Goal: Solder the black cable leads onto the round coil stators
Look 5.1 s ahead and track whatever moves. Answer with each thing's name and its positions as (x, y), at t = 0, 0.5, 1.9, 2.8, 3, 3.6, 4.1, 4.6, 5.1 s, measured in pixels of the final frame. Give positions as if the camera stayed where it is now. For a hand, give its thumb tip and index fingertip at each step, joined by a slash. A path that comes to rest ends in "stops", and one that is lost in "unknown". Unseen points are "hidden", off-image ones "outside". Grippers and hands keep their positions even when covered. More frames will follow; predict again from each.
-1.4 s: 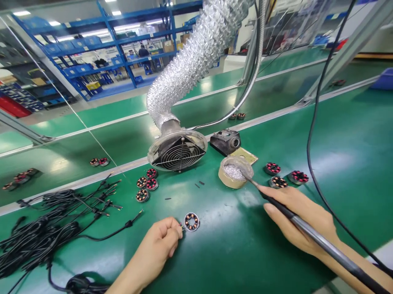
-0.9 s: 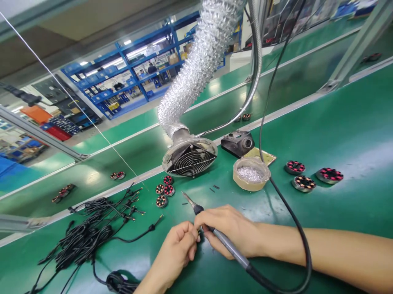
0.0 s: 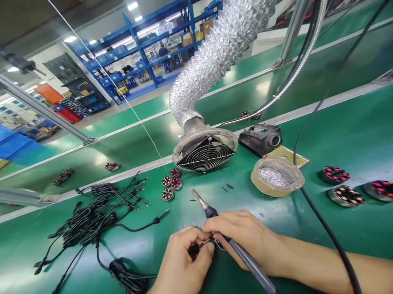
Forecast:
soldering iron: (232, 243) (238, 248) (240, 248) (240, 253) (240, 253) (239, 250) (237, 250) (242, 243) (246, 244)
round copper coil stator: (220, 241) (223, 244) (254, 293) stops
round copper coil stator: (168, 194) (167, 195) (221, 243) (222, 244) (221, 244) (223, 244) (222, 245) (225, 236) (226, 240)
bundled black cable: (128, 275) outside (134, 273) stops
thin solder wire: (142, 124) (155, 147) (149, 130) (149, 130) (149, 130) (149, 130) (149, 130) (165, 147) (133, 65)
left hand: (210, 246)/(213, 251) (166, 201)/(170, 196) (212, 234)/(201, 245) (211, 229)/(199, 243) (212, 241)/(205, 250) (217, 242)/(204, 250) (216, 253)/(203, 257) (177, 235)/(177, 228) (197, 254)/(196, 252)
right hand: (219, 233)/(206, 236) (227, 244)/(211, 236) (232, 248)/(217, 237) (234, 249)/(213, 235) (234, 250)/(216, 239) (235, 252)/(215, 238) (235, 251)/(213, 237) (238, 242)/(216, 229) (226, 239)/(217, 236)

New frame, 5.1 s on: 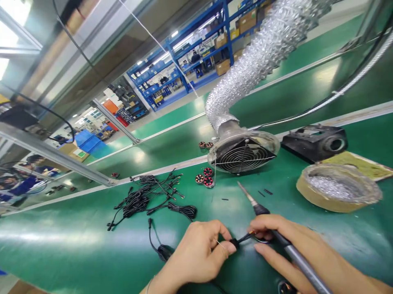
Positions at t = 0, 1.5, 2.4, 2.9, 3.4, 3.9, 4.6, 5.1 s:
soldering iron: (286, 245) (282, 252) (281, 250) (361, 255) (358, 247) (359, 259) (311, 249) (290, 254)
round copper coil stator: (263, 235) (263, 242) (255, 239) (260, 230) (261, 231) (260, 231) (261, 229) (253, 230)
thin solder wire: (193, 90) (181, 113) (169, 127) (178, 128) (185, 135) (188, 136) (186, 137) (183, 138)
left hand: (230, 246)/(229, 245) (245, 229)/(240, 242) (245, 234)/(238, 243) (241, 221)/(238, 229) (241, 220)/(238, 229) (243, 222)/(239, 231) (246, 221)/(238, 232) (246, 223)/(243, 238)
right hand: (262, 237)/(252, 231) (262, 244)/(251, 238) (256, 231)/(247, 234) (296, 233)/(276, 218) (301, 235)/(284, 233) (301, 242)/(282, 239) (270, 222)/(253, 214) (261, 228)/(244, 230)

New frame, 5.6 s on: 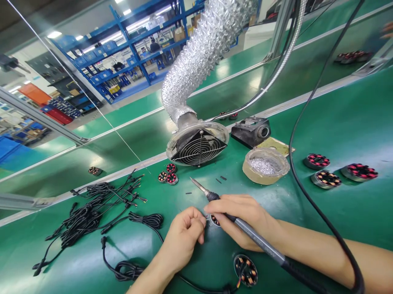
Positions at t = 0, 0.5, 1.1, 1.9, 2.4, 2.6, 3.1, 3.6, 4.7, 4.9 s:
soldering iron: (244, 227) (291, 231) (294, 235) (241, 236) (239, 239) (244, 236) (244, 245) (246, 242) (257, 239) (298, 241)
left hand: (211, 212)/(202, 228) (209, 216)/(203, 228) (211, 216)/(204, 228) (209, 216)/(206, 237) (207, 221)/(206, 235) (206, 223)/(205, 234) (211, 219)/(205, 237) (214, 222)/(207, 240) (214, 216)/(200, 231) (213, 214)/(200, 230)
right hand: (217, 211)/(205, 213) (250, 229)/(236, 229) (253, 232)/(239, 232) (218, 220)/(208, 227) (217, 219)/(206, 227) (221, 220)/(209, 225) (223, 225)/(210, 233) (221, 225)/(209, 232) (228, 220)/(211, 214) (248, 227)/(229, 219)

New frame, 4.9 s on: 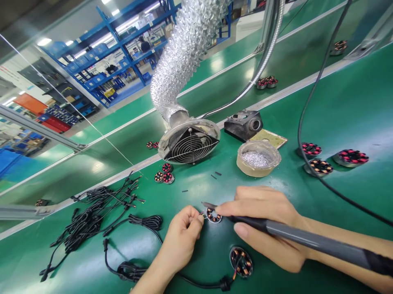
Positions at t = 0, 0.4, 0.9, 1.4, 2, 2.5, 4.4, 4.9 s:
soldering iron: (282, 230) (281, 230) (284, 235) (299, 233) (325, 226) (226, 222) (170, 196) (142, 139)
round copper coil stator: (214, 214) (215, 213) (215, 213) (216, 213) (204, 231) (207, 232) (124, 211) hidden
bundled black cable: (146, 221) (147, 221) (147, 221) (147, 221) (140, 228) (142, 228) (54, 240) (74, 168)
thin solder wire: (103, 137) (104, 137) (105, 137) (104, 137) (95, 126) (86, 118) hidden hidden
left hand: (207, 210)/(196, 226) (208, 210)/(196, 225) (208, 211)/(197, 226) (208, 211)/(197, 226) (201, 212)/(198, 224) (207, 221)/(199, 230) (54, 246)/(61, 235) (95, 173)/(89, 173)
right hand: (237, 220)/(218, 214) (243, 226)/(229, 228) (245, 229)/(230, 231) (254, 214)/(238, 214) (271, 196)/(255, 193) (216, 216)/(202, 216) (164, 190)/(151, 188) (137, 142)/(138, 136)

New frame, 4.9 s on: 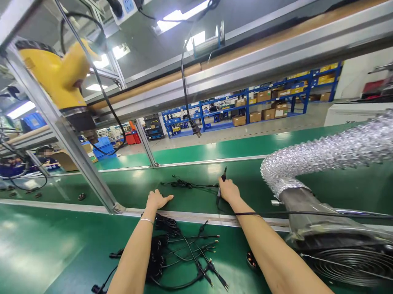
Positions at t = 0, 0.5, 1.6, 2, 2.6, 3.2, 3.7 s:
soldering iron: (221, 186) (207, 182) outside hidden hidden hidden hidden
thin solder wire: hidden hidden (252, 195) (258, 214) (275, 210) (232, 195) (241, 204)
right hand: (215, 187)/(217, 182) (206, 187)/(208, 177) unknown

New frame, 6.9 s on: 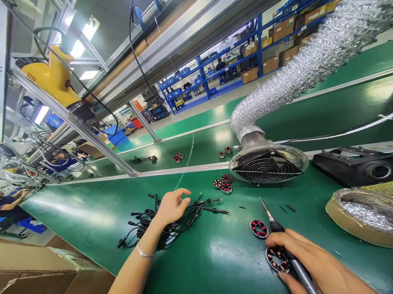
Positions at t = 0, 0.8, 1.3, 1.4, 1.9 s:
soldering iron: (290, 256) (305, 264) (320, 268) (317, 265) (319, 265)
round copper coil stator: (278, 260) (286, 257) hidden hidden hidden
bundled black cable: hidden (176, 221) (264, 258) (267, 259) (212, 262)
thin solder wire: (192, 147) (200, 147) (227, 128) (218, 139) (219, 134)
left hand: (187, 199)/(189, 196) (173, 222)/(172, 229) (244, 254)/(247, 261) (249, 245)/(257, 246) (267, 251)/(270, 262)
right hand: (285, 262)/(268, 245) (298, 264)/(273, 241) (292, 253)/(288, 250) (293, 255)/(289, 253) (287, 254)/(287, 249)

